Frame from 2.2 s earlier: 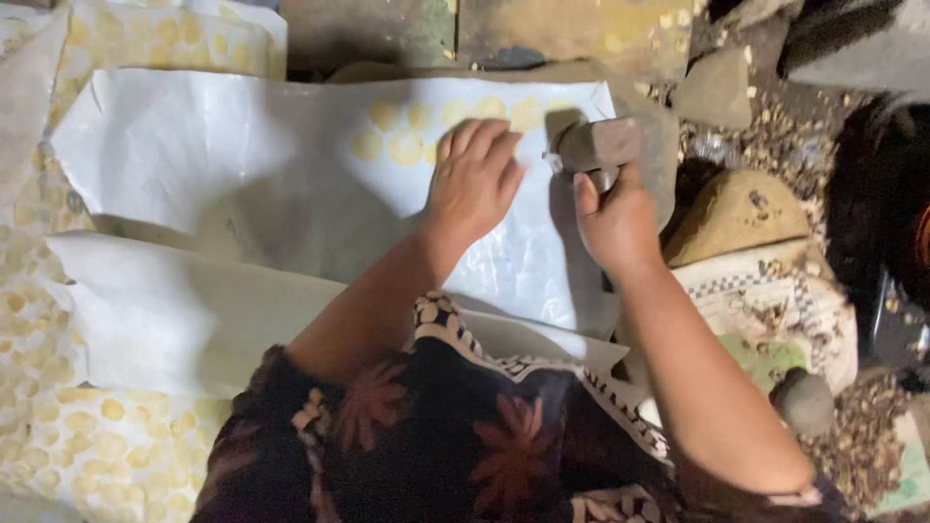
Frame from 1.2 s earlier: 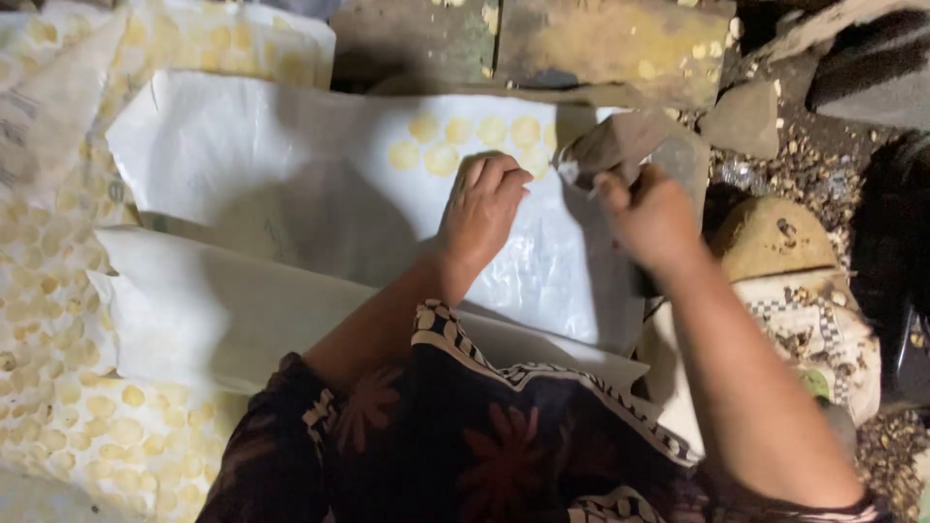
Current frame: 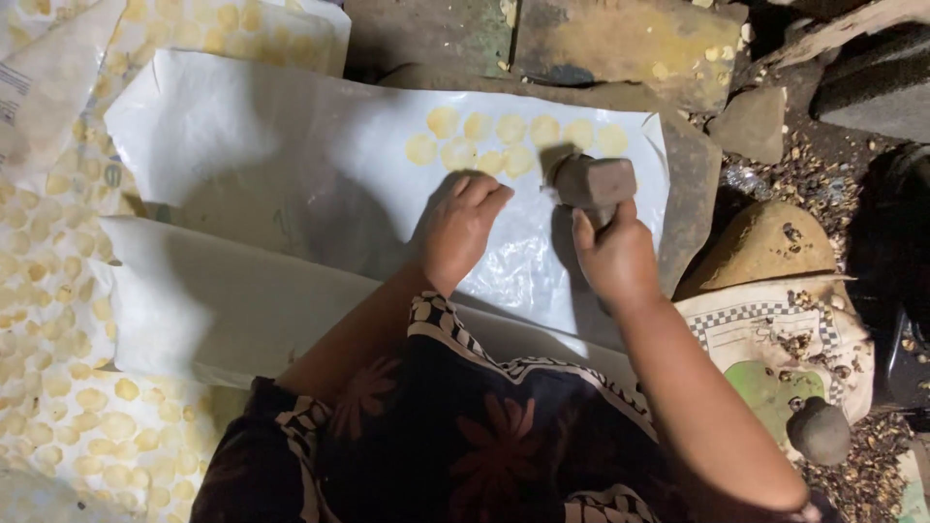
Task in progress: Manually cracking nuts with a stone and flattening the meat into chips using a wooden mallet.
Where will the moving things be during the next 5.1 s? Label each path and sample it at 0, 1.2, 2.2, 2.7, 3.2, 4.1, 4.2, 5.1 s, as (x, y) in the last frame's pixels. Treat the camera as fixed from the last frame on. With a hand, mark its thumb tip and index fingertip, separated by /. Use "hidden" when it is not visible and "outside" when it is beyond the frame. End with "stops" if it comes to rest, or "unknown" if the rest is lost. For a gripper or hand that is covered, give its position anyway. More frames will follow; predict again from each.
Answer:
wooden-handled mallet: (597, 195) (588, 185) (808, 285) stops
round grey stone: (820, 431) (820, 431) (820, 431) (834, 427) (850, 423) (812, 423) stops
left hand: (509, 203)/(511, 191) (497, 179)/(507, 165) (253, 248)/(265, 246) (252, 228)/(259, 221) (761, 337)/(734, 312) (815, 378)/(792, 368) (822, 333)/(803, 331) (843, 328)/(837, 327)
right hand: (587, 212)/(616, 214) (565, 202)/(596, 205) (825, 363)/(812, 365) (816, 341)/(806, 323) (796, 438)/(851, 422) outside outside outside

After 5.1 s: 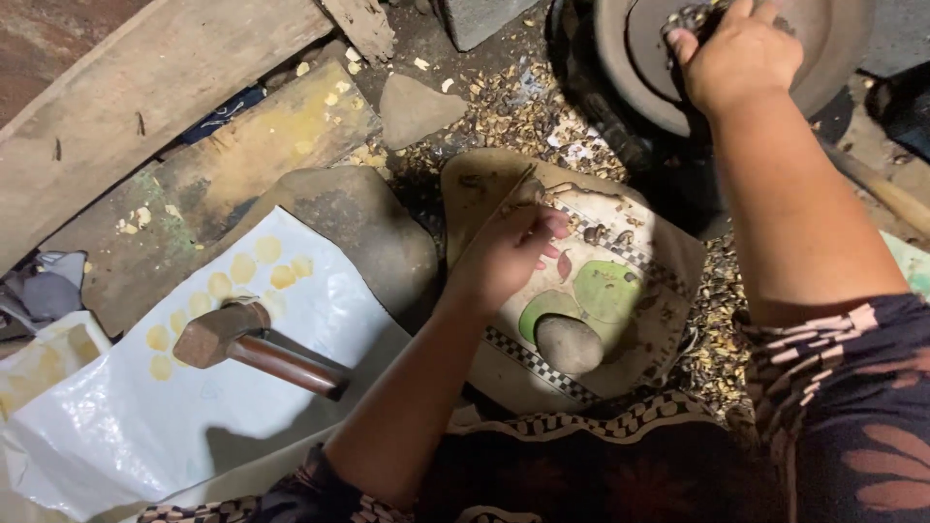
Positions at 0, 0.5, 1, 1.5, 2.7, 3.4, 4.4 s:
round grey stone: (570, 343) (570, 343) (572, 318) (625, 262) (611, 238) (591, 237) (558, 261)
left hand: (550, 228)/(563, 222) (556, 205)/(576, 198) (576, 231)/(582, 221) (569, 250)/(574, 237) (562, 242)/(559, 225) (557, 244)/(561, 219) (543, 240)/(547, 216)
right hand: (687, 30)/(747, 13) (733, 14)/(737, 10) (576, 348)/(570, 294) (624, 274)/(644, 234) (611, 254)/(628, 215) (600, 255)/(603, 212) (577, 281)/(567, 246)

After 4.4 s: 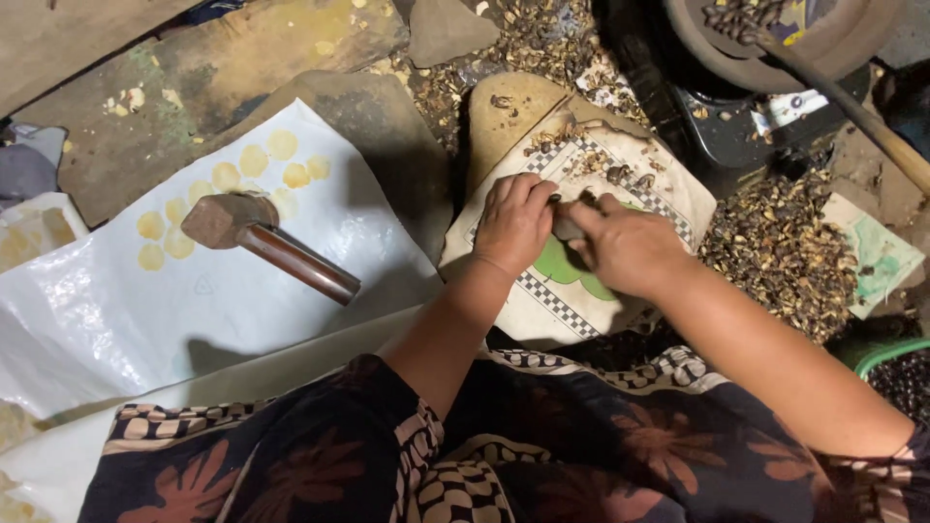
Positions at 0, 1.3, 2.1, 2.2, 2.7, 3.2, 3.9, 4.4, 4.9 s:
round grey stone: (571, 224) (605, 171) (591, 211) (581, 193) (583, 180) (578, 206) (549, 186) (640, 232) (625, 219)
left hand: (549, 211)/(557, 187) (561, 209)/(557, 191) (560, 216)/(556, 200) (556, 214)/(552, 192) (539, 210)/(545, 192) (541, 208)/(539, 194) (529, 200)/(529, 178) (591, 229)/(584, 218) (535, 198)/(536, 190)
right hand: (583, 249)/(574, 216) (608, 188)/(619, 152) (597, 235)/(597, 195) (588, 223)/(595, 183) (587, 198)/(598, 167) (585, 223)/(587, 184) (556, 205)/(540, 187) (637, 249)/(653, 208) (619, 237)/(635, 198)

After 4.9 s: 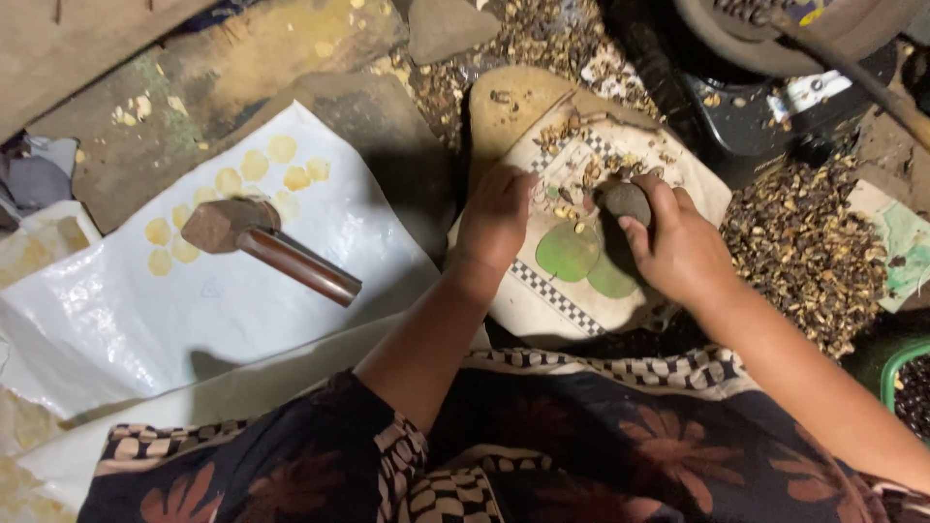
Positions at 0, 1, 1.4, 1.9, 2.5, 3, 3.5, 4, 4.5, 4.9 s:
round grey stone: (626, 205) (573, 175) (553, 179) (546, 174) (635, 270) (635, 270) (635, 270) (645, 265) (657, 259) (595, 265)
left hand: (532, 186)/(533, 178) (525, 194)/(529, 168) (520, 208)/(508, 165) (530, 209)/(508, 163) (541, 208)/(542, 203) (540, 210)/(549, 204) (559, 226)/(563, 218) (580, 271)/(573, 265) (577, 275)/(581, 250) (573, 279)/(575, 252)
right hand: (620, 224)/(636, 183) (575, 189)/(582, 157) (559, 206)/(559, 167) (556, 198)/(555, 164) (627, 207)/(627, 195) (624, 210)/(627, 201) (629, 191)/(631, 177) (608, 257)/(626, 213) (664, 248)/(656, 225) (593, 274)/(603, 249)

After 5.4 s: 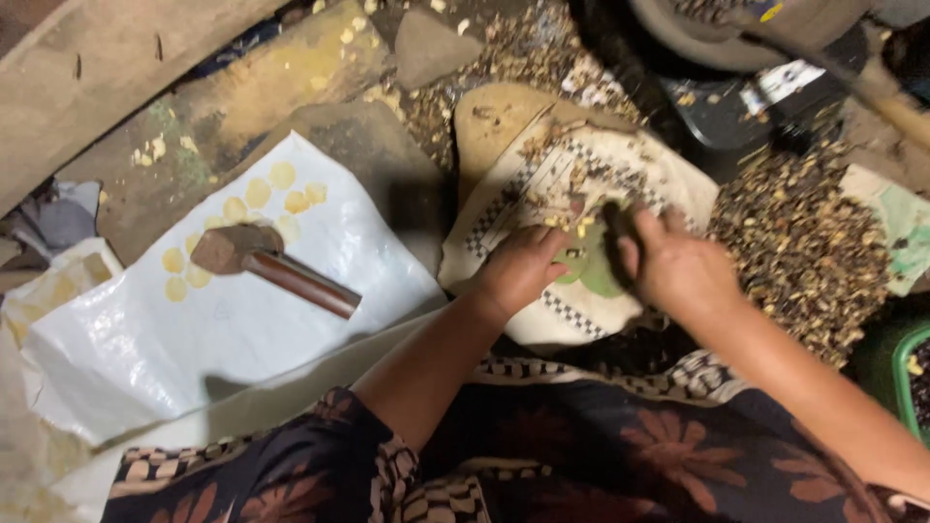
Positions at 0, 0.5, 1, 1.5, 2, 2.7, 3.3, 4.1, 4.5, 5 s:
round grey stone: (625, 241) hidden hidden hidden hidden (652, 247) stops
handful of pale yellow nut kernels: (567, 219) (567, 219) (567, 219) (567, 219) (567, 219) hidden hidden (585, 254) (569, 241) (548, 246)
left hand: (563, 266)/(565, 238) (585, 236)/(588, 211) (607, 251)/(608, 228) (582, 236)/(578, 223) (545, 224)/(535, 245) (525, 187)/(525, 205) (545, 189)/(544, 210) (579, 203)/(613, 190) (556, 209)/(582, 193) (550, 204)/(573, 200)
right hand: (617, 243)/(621, 213) (593, 237)/(596, 228) (595, 227)/(614, 250) (605, 238)/(603, 222) (591, 234)/(590, 222) (576, 249)/(570, 237) (636, 196)/(622, 186) (712, 179)/(708, 176) (594, 246)/(590, 233) (629, 223)/(630, 220)

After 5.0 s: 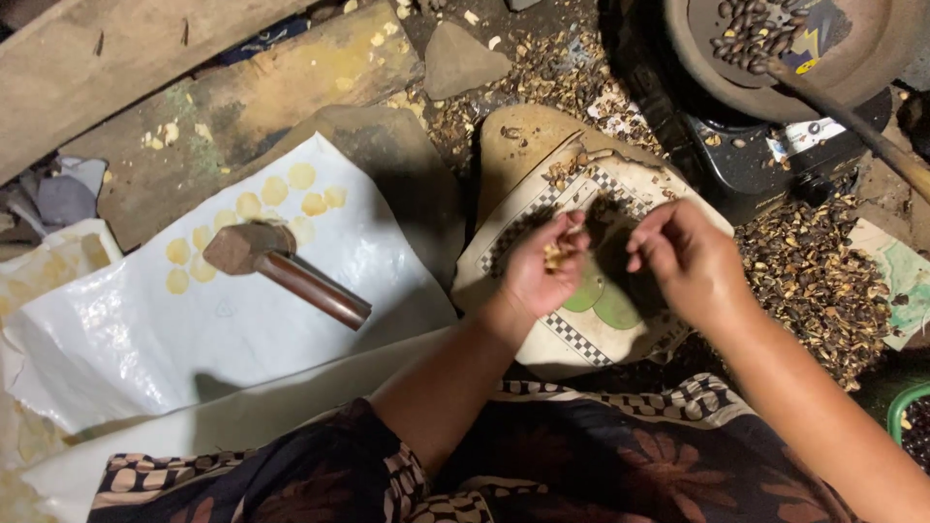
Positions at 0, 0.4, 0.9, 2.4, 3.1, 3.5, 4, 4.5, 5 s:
wooden-handled mallet: (280, 267) (280, 267) (280, 267) (276, 242) (114, 235) (216, 246) (123, 245) (178, 256) (45, 273)
handful of pale yellow nut kernels: (554, 257) (404, 284) (214, 318) (234, 286) (238, 289) (240, 291) (232, 299) (224, 306) hidden
left hand: (559, 217)/(581, 215) (520, 203)/(510, 227) (214, 280)/(219, 290) (242, 289)/(232, 281) (270, 276)/(258, 265) (245, 289)/(228, 279) (260, 284)/(245, 284) (230, 303)/(213, 294) (248, 297)/(238, 290)
right hand: (635, 241)/(636, 238) (655, 270)/(669, 278) (640, 333)/(676, 337) (318, 256)/(344, 234) (222, 228)/(235, 247) (267, 254)/(294, 229) (217, 253)/(225, 236) (239, 270)/(268, 245) (164, 271)/(144, 244)

